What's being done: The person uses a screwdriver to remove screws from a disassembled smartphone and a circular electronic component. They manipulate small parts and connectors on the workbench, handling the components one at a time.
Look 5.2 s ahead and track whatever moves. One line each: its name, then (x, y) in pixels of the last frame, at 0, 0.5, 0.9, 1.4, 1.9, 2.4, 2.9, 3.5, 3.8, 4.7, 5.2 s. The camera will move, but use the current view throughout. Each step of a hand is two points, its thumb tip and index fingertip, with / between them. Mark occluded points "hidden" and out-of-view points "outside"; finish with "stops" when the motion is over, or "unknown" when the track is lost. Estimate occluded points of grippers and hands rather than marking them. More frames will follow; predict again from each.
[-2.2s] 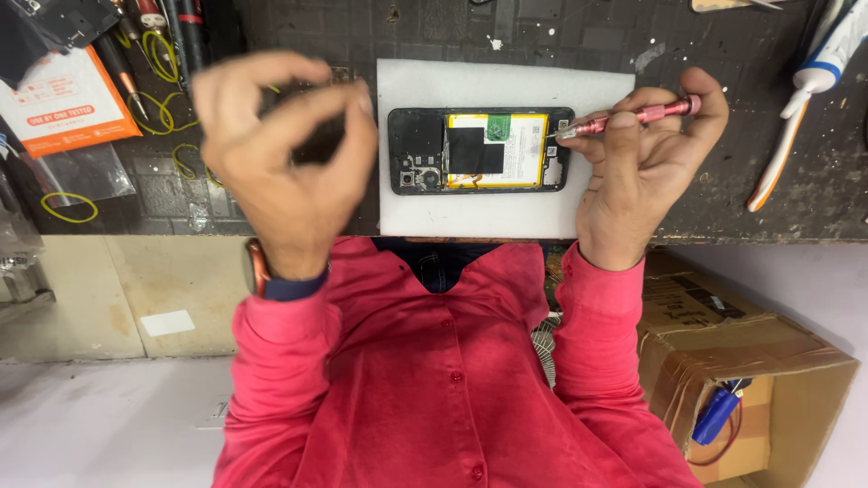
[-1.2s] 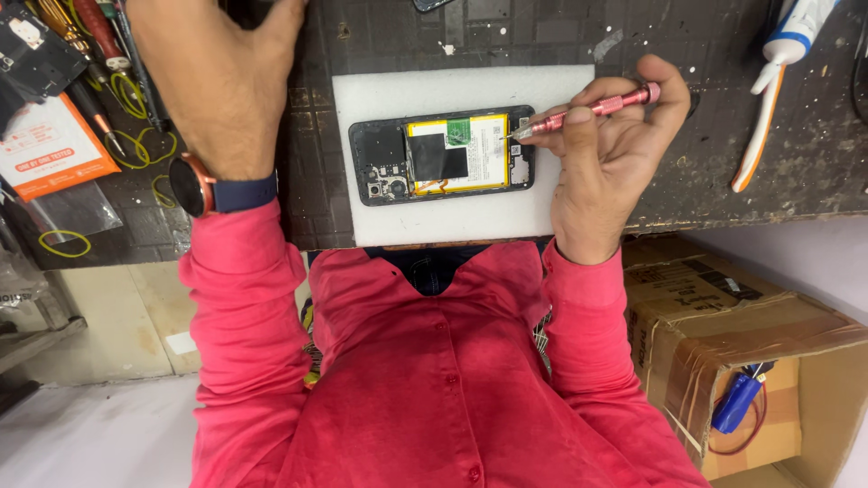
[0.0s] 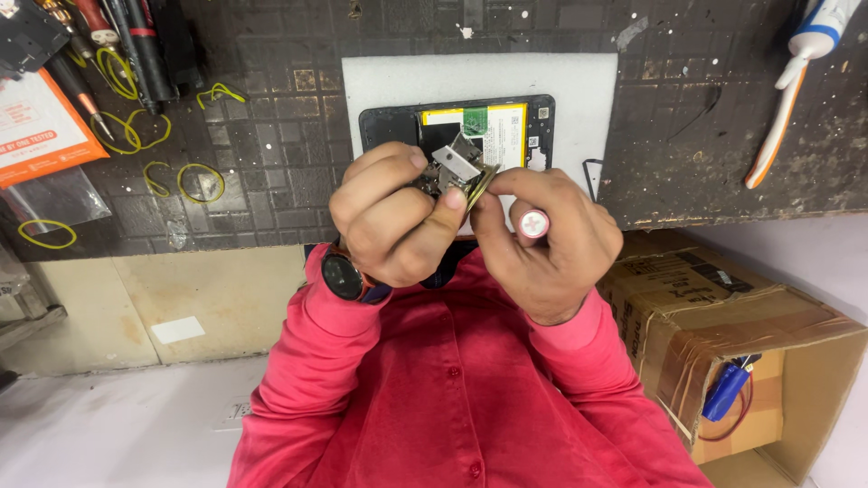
pink precision screwdriver: (533, 225) (644, 88) (596, 53) (545, 15) (558, 9) (569, 25) (642, 85) (612, 121) (597, 119) (611, 34) outside
round metal speaker magnet with screws stuck on it: (458, 169) (359, 171) (338, 43) (404, 15) outside outside (520, 7) (517, 15) (509, 12) outside outside
left hand: (465, 180)/(456, 197) (417, 160)/(320, 137) (378, 64)/outside unknown
right hand: (486, 183)/(503, 182) (617, 77)/(614, 92) (544, 17)/(566, 27) (533, 26)/(536, 28) (534, 27)/outside (534, 26)/outside (590, 34)/outside (549, 43)/(565, 25) (552, 77)/(552, 29) (580, 18)/outside outside

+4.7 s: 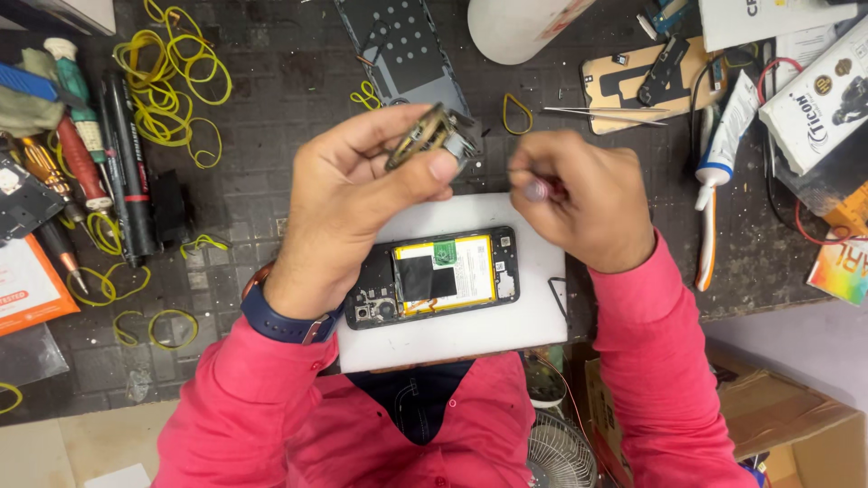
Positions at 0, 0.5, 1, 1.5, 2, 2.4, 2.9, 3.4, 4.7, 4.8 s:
pink precision screwdriver: (547, 191) (510, 164) (531, 153) (534, 146) (545, 147) (550, 148) (564, 142) (603, 152) (556, 224) (553, 230)
round metal speaker magnet with screws stuck on it: (434, 141) (437, 141) (430, 132) (425, 133) (432, 141) (429, 141) (426, 133) (448, 145) (469, 178) (468, 179)
left hand: (442, 166)/(442, 113) (445, 167)/(443, 115) (425, 152)/(430, 112) (422, 143)/(436, 111) (419, 140)/(443, 118) (412, 138)/(443, 122) (408, 136)/(437, 113) (437, 165)/(446, 117) (478, 219)/(467, 151) (477, 218)/(466, 156)
right hand: (521, 179)/(527, 166) (502, 164)/(497, 153) (505, 157)/(527, 153) (506, 157)/(526, 142) (525, 152)/(525, 135) (517, 157)/(535, 141) (542, 141)/(541, 131) (574, 123)/(579, 131) (498, 189)/(523, 181) (498, 189)/(520, 183)

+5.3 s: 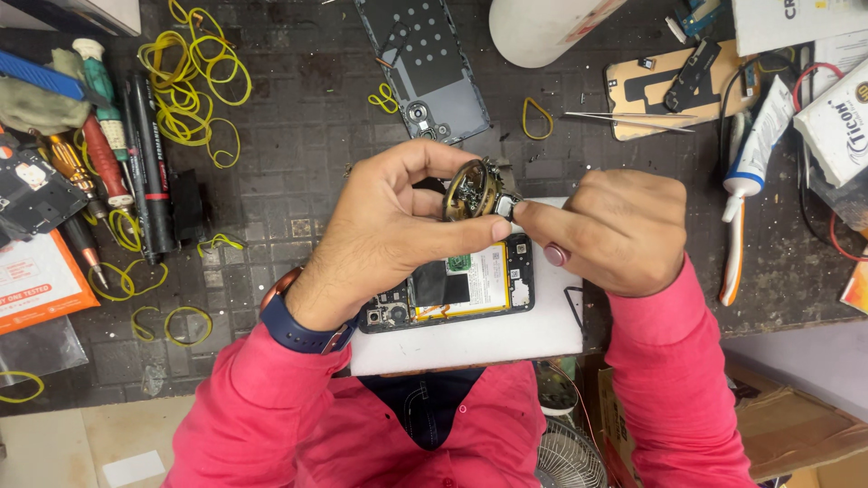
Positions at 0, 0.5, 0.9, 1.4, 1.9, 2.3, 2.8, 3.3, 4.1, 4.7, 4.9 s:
pink precision screwdriver: (557, 252) (543, 242) (560, 238) (565, 257) (585, 251) (582, 249) (555, 251) (563, 177) (595, 208) (571, 224) (554, 233)
round metal speaker magnet with screws stuck on it: (481, 192) (475, 194) (481, 195) (488, 199) (494, 197) (492, 197) (486, 194) (475, 167) (477, 176) (487, 186) (483, 187)
left hand: (494, 229)/(484, 173) (492, 231)/(479, 174) (494, 232)/(484, 175) (497, 234)/(492, 186) (500, 225)/(502, 190) (500, 225)/(505, 191) (496, 218)/(497, 193) (478, 197)/(480, 156) (483, 200)/(484, 155) (490, 205)/(493, 170) (490, 204)/(495, 176)
right hand: (533, 217)/(525, 204) (529, 226)/(527, 210) (528, 216)/(546, 204) (529, 217)/(525, 209) (548, 214)/(560, 209) (520, 204)/(536, 194) (543, 231)/(539, 211) (552, 163)/(553, 143) (537, 186)/(552, 174) (525, 187)/(539, 181) (539, 200)/(530, 192)

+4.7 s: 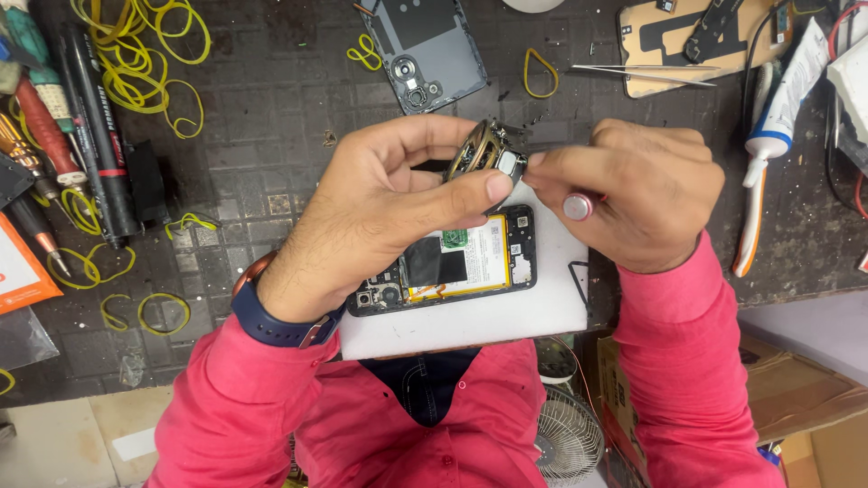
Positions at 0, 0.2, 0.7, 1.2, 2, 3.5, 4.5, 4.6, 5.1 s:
pink precision screwdriver: (582, 203) (562, 213) (580, 206) (563, 206) (600, 221) (596, 133) (578, 204) stops
round metal speaker magnet with screws stuck on it: (487, 160) (483, 161) (496, 167) (489, 168) (487, 165) (456, 122) (465, 154) (458, 159) (435, 165)
left hand: (491, 183)/(494, 141) (491, 182)/(496, 148) (498, 193)/(505, 161) (496, 192)/(502, 161) (489, 184)/(495, 147) (428, 106)/(462, 99) (424, 150)/(473, 110) (412, 152)/(474, 111) (394, 157)/(475, 131)
right hand: (530, 160)/(548, 155) (545, 174)/(536, 167) (531, 169)/(557, 165) (533, 175)/(546, 158) (574, 155)/(588, 156) (557, 119)/(565, 117) (522, 159)/(547, 156) (521, 159)/(547, 157) (532, 162)/(546, 161)

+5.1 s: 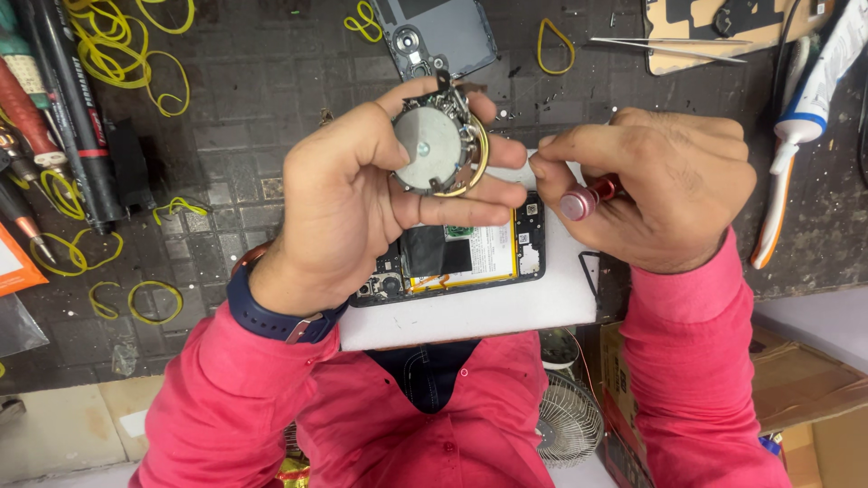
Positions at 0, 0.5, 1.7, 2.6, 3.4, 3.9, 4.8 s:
pink precision screwdriver: (593, 197) (587, 205) (546, 214) (607, 114) (609, 109) (628, 106) (671, 57)
round metal speaker magnet with screws stuck on it: (438, 146) (441, 164) (463, 158) (450, 146) (468, 143) (473, 135) (241, 70)
left hand: (392, 138)/(483, 108) (400, 158)/(488, 129) (453, 166)/(486, 119) (433, 146)/(475, 101) (430, 131)/(492, 114) (445, 121)/(492, 121) (297, 51)/(224, 49)
right hand: (544, 143)/(561, 142) (536, 155)/(556, 148) (518, 163)/(519, 154) (595, 110)/(599, 111) (603, 107)/(589, 96) (619, 92)/(604, 92) (678, 76)/(701, 46)

